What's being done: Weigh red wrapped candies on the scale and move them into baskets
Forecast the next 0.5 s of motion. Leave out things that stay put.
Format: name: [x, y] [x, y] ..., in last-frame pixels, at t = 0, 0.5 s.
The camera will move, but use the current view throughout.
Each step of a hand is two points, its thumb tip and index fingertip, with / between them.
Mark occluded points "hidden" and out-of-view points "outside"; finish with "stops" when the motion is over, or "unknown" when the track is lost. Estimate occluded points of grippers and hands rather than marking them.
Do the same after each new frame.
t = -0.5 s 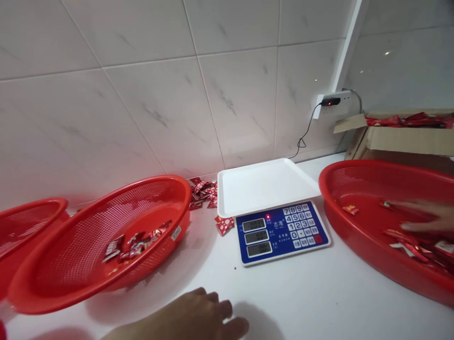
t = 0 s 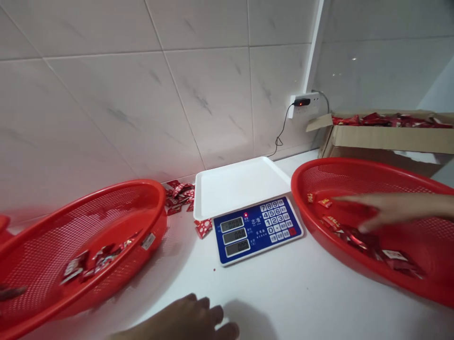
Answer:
right hand: [354, 223]/[331, 206] [324, 219]/[312, 214]

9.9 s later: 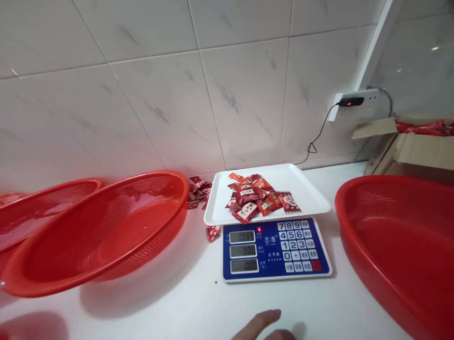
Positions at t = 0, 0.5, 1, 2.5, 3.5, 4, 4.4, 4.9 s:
bunch of large red snack packets: hidden hidden hidden [371, 147] [446, 126] outside hidden hidden

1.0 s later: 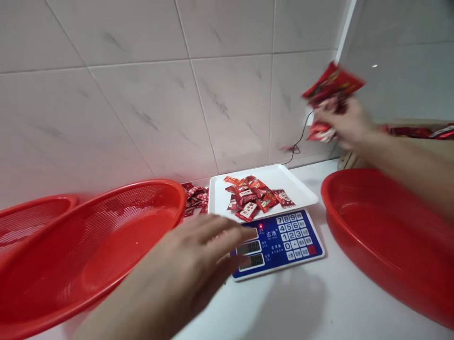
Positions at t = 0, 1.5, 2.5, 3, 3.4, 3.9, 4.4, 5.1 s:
bunch of red wrapped candies: [254, 196] [254, 196] [254, 196] [254, 196] [254, 196] [251, 195] [249, 185] [210, 175]
bunch of large red snack packets: hidden [350, 147] [391, 131] [398, 121] hidden hidden hidden hidden
left hand: [245, 248]/[256, 235] [217, 169]/[209, 171] [223, 184]/[226, 182] [217, 201]/[220, 199] [244, 223]/[236, 174] [244, 219]/[247, 176] [251, 194]/[249, 181] [212, 190]/[209, 174]

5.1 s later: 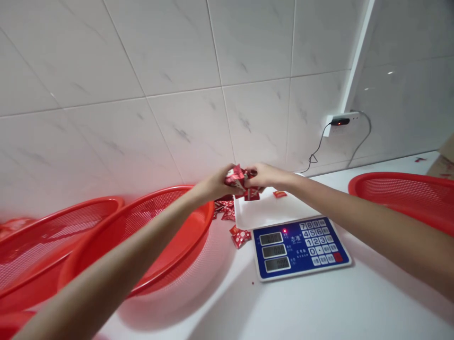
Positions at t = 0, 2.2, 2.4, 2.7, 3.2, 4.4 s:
bunch of red wrapped candies: [241, 180] [182, 243] stops
right hand: [242, 189]/[237, 184] [223, 252]/[206, 237] [389, 243]/[363, 242] outside/[452, 216] unknown

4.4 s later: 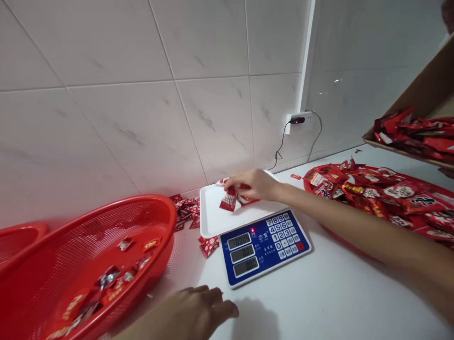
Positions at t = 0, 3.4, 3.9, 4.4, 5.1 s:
bunch of red candy packets: [236, 195] [245, 201] stops
right hand: [238, 190]/[224, 190] [246, 149]/[241, 157] [245, 154]/[239, 163] [343, 186]/[333, 185] [260, 204]/[246, 177]

